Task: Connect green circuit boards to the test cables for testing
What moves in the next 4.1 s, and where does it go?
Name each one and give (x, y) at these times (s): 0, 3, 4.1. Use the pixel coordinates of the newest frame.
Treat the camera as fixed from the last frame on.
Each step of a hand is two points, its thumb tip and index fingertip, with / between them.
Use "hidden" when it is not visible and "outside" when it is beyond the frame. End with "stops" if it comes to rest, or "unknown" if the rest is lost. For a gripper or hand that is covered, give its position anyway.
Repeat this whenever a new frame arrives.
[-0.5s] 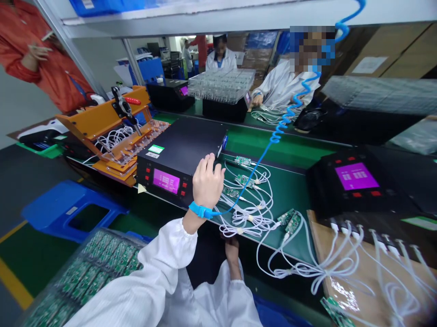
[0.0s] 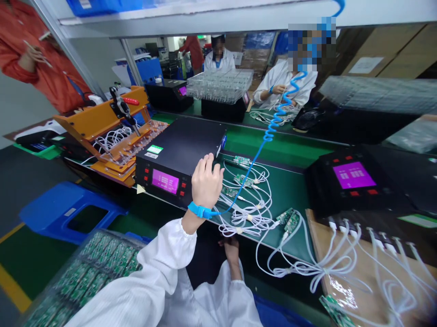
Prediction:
left hand: (223, 168)/(221, 168) (223, 169)/(220, 168) (216, 197)/(218, 195)

